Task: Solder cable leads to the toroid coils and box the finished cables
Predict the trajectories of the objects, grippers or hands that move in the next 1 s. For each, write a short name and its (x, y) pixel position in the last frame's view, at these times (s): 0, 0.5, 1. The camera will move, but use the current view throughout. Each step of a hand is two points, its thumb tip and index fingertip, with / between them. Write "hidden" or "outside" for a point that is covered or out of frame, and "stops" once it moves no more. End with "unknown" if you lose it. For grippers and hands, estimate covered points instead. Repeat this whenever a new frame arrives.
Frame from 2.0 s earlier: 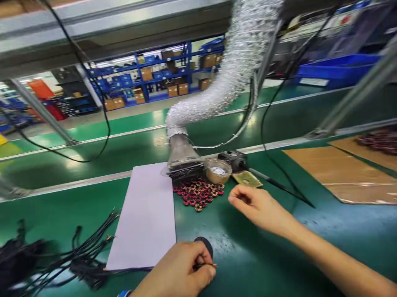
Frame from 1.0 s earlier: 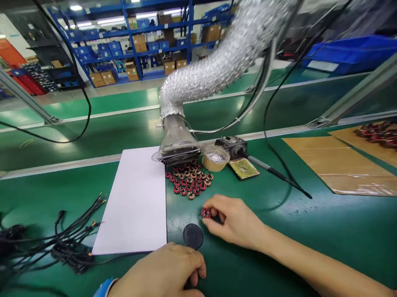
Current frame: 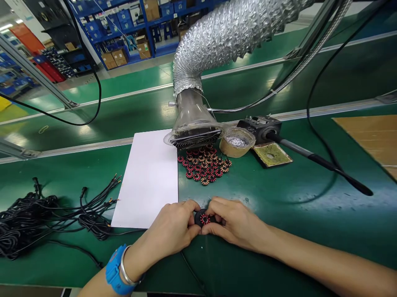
left hand: (197, 227)/(201, 215) (209, 222)/(200, 230) (210, 225)/(199, 232)
right hand: (203, 230)/(212, 221) (216, 219)/(214, 221) (217, 219)/(218, 225)

